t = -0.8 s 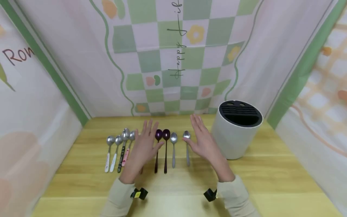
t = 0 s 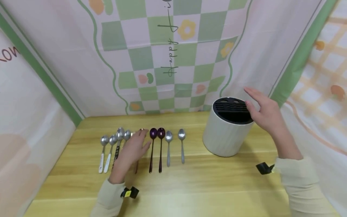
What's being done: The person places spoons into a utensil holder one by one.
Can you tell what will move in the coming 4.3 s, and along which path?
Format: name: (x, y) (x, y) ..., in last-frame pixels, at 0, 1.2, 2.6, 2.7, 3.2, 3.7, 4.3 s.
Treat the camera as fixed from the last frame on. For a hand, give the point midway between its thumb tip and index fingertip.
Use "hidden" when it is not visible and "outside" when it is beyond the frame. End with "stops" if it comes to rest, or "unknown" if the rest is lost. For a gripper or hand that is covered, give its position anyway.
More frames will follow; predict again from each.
long purple spoon: (152, 148) (152, 147) (154, 141) (155, 141) (159, 134) (164, 130) (171, 124)
left hand: (157, 136) (159, 153) (163, 148) (164, 147) (168, 143) (173, 140) (179, 133)
right hand: (252, 95) (250, 104) stops

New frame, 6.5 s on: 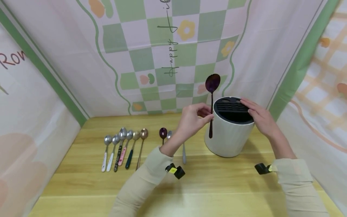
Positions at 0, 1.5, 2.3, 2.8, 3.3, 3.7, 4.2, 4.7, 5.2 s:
long purple spoon: (212, 104) (245, 87) (250, 97) (246, 101) (253, 110) (257, 112) stops
left hand: (221, 114) (253, 97) (257, 106) (255, 111) (258, 111) (252, 109) (242, 110) (231, 116) (218, 121)

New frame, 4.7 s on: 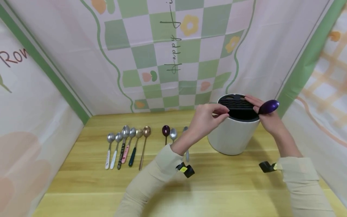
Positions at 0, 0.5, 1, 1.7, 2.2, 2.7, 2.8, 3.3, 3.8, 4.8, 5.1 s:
left hand: (236, 113) (222, 119) (211, 125) (198, 132) (188, 138) (180, 141) (178, 143) (175, 148) (173, 148) stops

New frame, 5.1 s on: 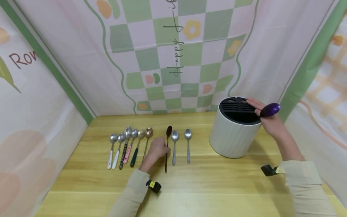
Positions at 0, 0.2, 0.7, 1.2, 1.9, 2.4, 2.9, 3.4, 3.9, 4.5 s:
long purple spoon: (167, 148) (168, 145) (172, 138) (176, 134) (187, 128) (198, 121) (208, 113) (221, 106) (232, 99) (242, 93)
left hand: (175, 152) (174, 149) (179, 143) (184, 140) (195, 134) (205, 128) (215, 121) (229, 114) (240, 107) (249, 100)

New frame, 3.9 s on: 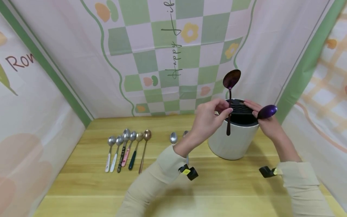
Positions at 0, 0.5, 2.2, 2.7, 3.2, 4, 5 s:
long purple spoon: (230, 101) (240, 95) (260, 95) (258, 103) (256, 108) (255, 113) (241, 120)
left hand: (238, 109) (247, 102) (264, 104) (263, 110) (263, 116) (262, 117) (253, 121)

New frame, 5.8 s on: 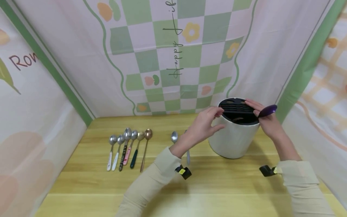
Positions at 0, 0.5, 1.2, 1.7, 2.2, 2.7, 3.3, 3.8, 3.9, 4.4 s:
left hand: (232, 119) (213, 124) (198, 133) (189, 140) (184, 145) (181, 152) stops

